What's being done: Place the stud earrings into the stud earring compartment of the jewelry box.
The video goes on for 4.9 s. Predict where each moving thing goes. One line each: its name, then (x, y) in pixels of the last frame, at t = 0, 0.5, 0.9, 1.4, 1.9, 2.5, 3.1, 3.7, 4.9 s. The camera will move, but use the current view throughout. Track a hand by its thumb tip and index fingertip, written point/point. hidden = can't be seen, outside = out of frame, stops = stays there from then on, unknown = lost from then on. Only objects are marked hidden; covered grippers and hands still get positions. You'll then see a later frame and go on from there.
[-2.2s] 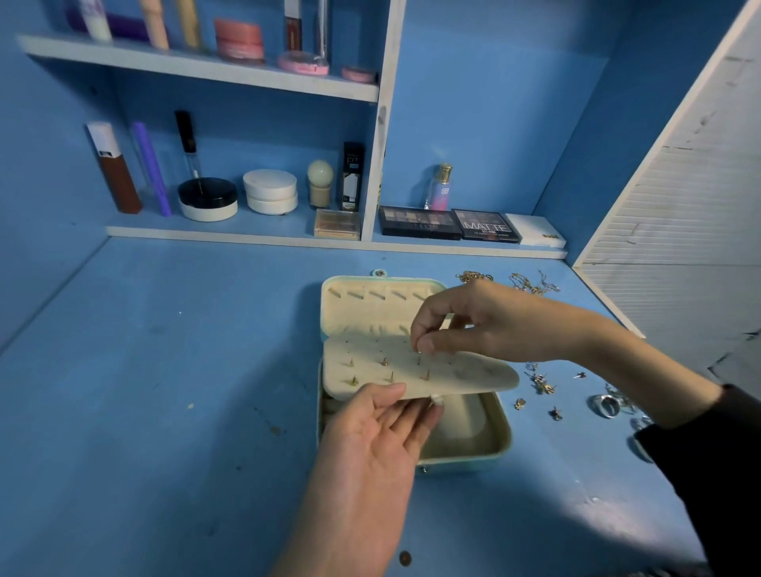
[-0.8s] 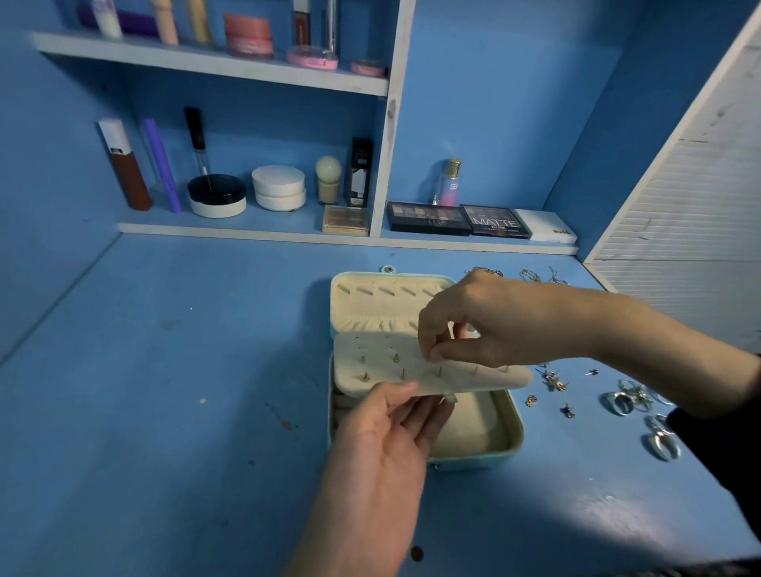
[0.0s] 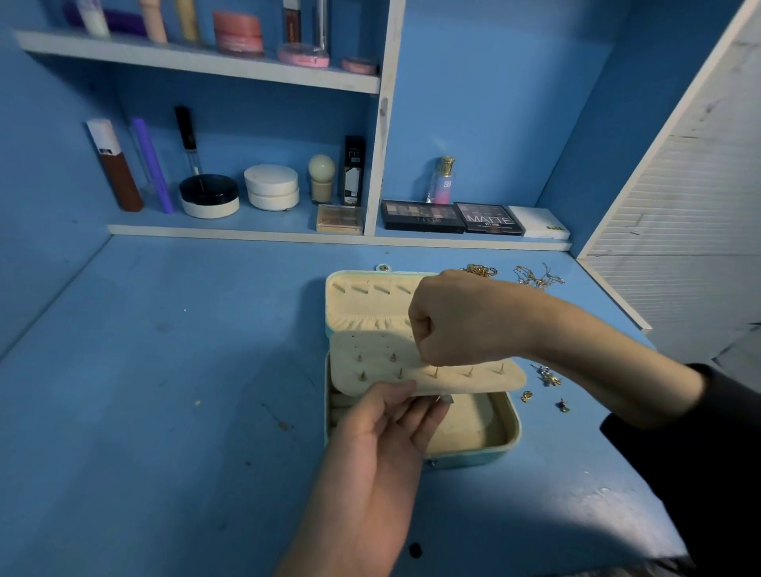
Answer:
cream perforated earring panel: (419, 365) (424, 356) (423, 349) (412, 307) (407, 287) stops
left hand: (421, 387)/(426, 361) (414, 373)/(429, 348) (416, 369)/(429, 342) (395, 353)/(422, 329) (328, 292)/(325, 266) (340, 287)/(338, 264) (339, 287)/(336, 263) (337, 287)/(334, 263) (340, 287)/(341, 266)
right hand: (423, 341)/(441, 341) (432, 335)/(435, 334) (460, 373)/(465, 360) (450, 294)/(462, 288) (444, 247)/(449, 246) (450, 248)/(436, 234) (549, 349)/(540, 351) (548, 365)/(543, 364) (451, 294)/(443, 296)

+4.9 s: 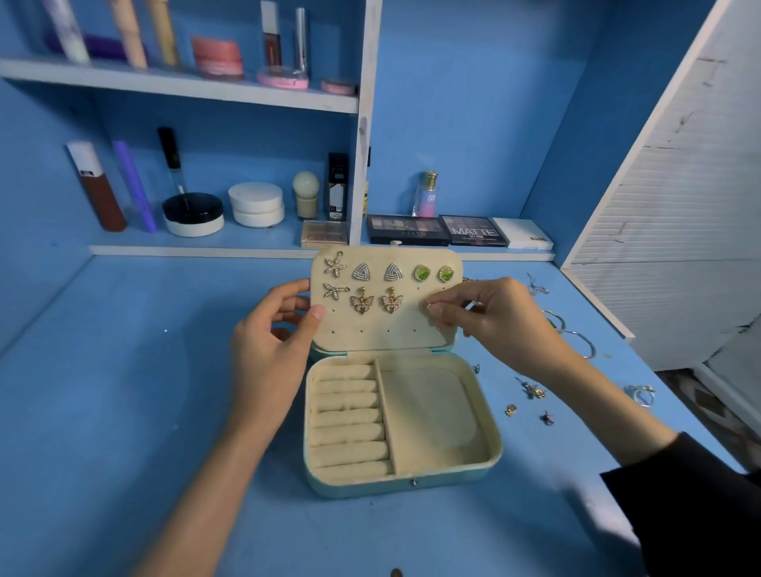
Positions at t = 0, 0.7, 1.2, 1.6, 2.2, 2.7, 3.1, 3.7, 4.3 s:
small crystal stud earring: (427, 306) (415, 294) stops
right hand: (432, 309)/(424, 311) (419, 289)/(424, 296) (431, 288)/(426, 293) (479, 291)/(477, 297) (496, 331)/(494, 335) (487, 328)/(491, 331) (495, 332)/(497, 338) (495, 361)/(495, 361) (494, 358)/(489, 361)

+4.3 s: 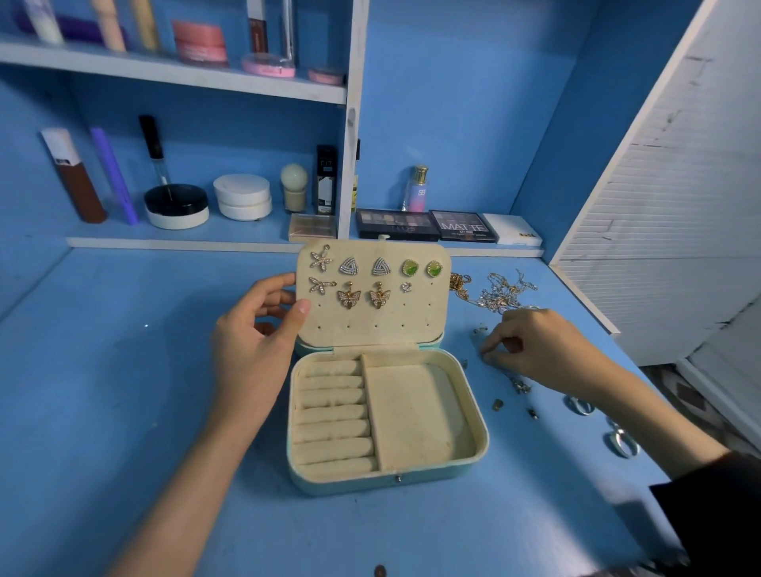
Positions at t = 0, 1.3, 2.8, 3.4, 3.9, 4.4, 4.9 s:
cream perforated earring panel: (372, 294) (377, 298) (387, 377) stops
left hand: (306, 300)/(304, 276) (411, 316)/(425, 296) (407, 404)/(409, 372) (405, 403)/(409, 367) (404, 403)/(411, 367) stops
right hand: (481, 353)/(477, 356) (439, 269)/(442, 276) (428, 358)/(419, 362) (425, 360)/(418, 365) (431, 362)/(418, 369) (426, 368)/(417, 377) (427, 370)/(417, 377)

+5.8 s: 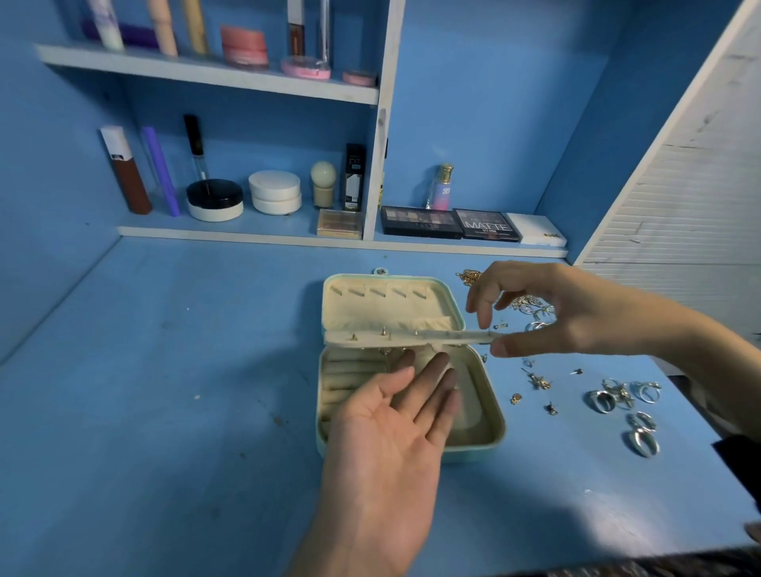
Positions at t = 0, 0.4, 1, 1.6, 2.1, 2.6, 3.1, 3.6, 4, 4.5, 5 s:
cream perforated earring panel: (410, 339) (405, 305) (400, 287) stops
small crystal stud earring: (528, 363) (528, 363) (528, 363) (526, 359) (525, 356) (465, 290) (455, 285) stops
left hand: (421, 381)/(440, 352) (335, 315)/(330, 294) (345, 298)/(343, 287) stops
right hand: (484, 351)/(476, 329) (475, 286)/(478, 282) (462, 263)/(453, 237) (538, 350)/(522, 345) (525, 356)/(520, 356) (471, 294)/(466, 295) (459, 282)/(463, 288) (479, 278)/(476, 284) (516, 302)/(510, 305) (515, 314)/(501, 315) (511, 314)/(503, 318)

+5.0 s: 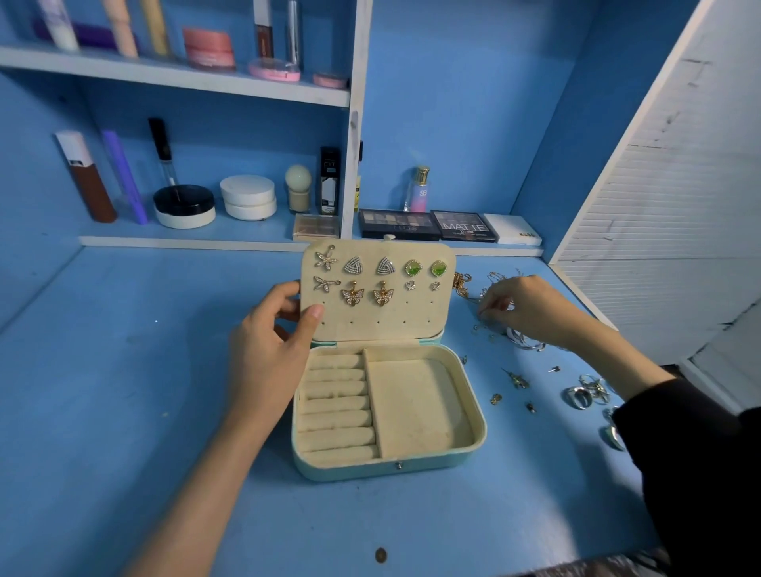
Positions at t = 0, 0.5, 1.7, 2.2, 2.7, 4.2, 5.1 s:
cream perforated earring panel: (377, 290) (378, 292) (381, 313) (393, 357) (391, 363) (390, 364) (392, 355)
left hand: (318, 304)/(316, 292) (318, 305)/(317, 292) (443, 337)/(451, 303) (438, 357)/(466, 343) (433, 370)/(457, 341) (433, 371)/(450, 341) (453, 387)/(461, 347)
right hand: (489, 314)/(482, 319) (437, 244)/(434, 247) (468, 297)/(464, 300) (481, 343)/(471, 344) (457, 340)/(450, 343) (457, 350)/(448, 357) (476, 360)/(455, 325)

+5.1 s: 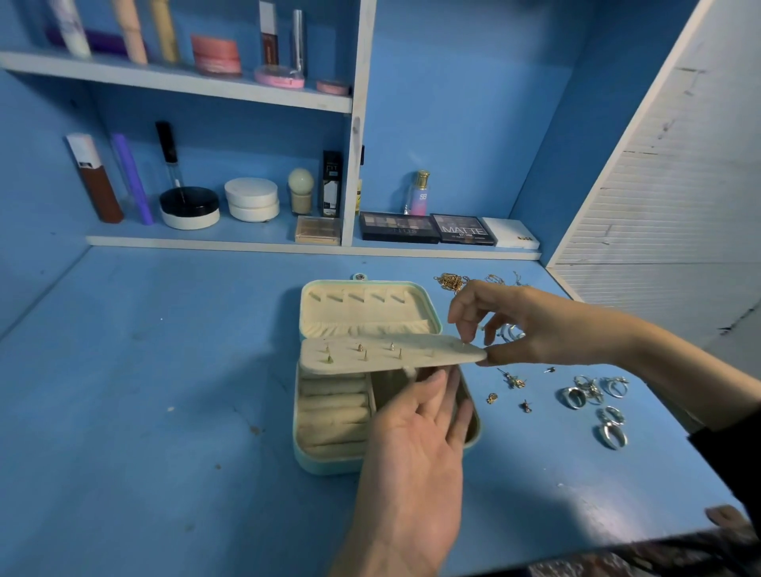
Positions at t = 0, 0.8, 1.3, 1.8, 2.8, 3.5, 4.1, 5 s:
cream perforated earring panel: (390, 353) (380, 298) (377, 293) (376, 290) (372, 292) (374, 292) (375, 287) (374, 283)
gold stud earring: (518, 383) (518, 383) (518, 383) (518, 383) (521, 383) (443, 337) (320, 316) (317, 302)
left hand: (448, 384)/(457, 346) (392, 328)/(398, 301) (312, 295)/(300, 270) (324, 296)/(320, 286) (323, 298)/(318, 284) (324, 298)/(319, 283) (313, 294)/(319, 283) (318, 298)/(323, 283)
right hand: (472, 359)/(452, 325) (452, 291)/(451, 280) (443, 280)/(443, 270) (448, 303)/(436, 282) (519, 382)/(516, 383) (448, 342)/(433, 335) (329, 315)/(328, 320) (330, 299)/(339, 301)

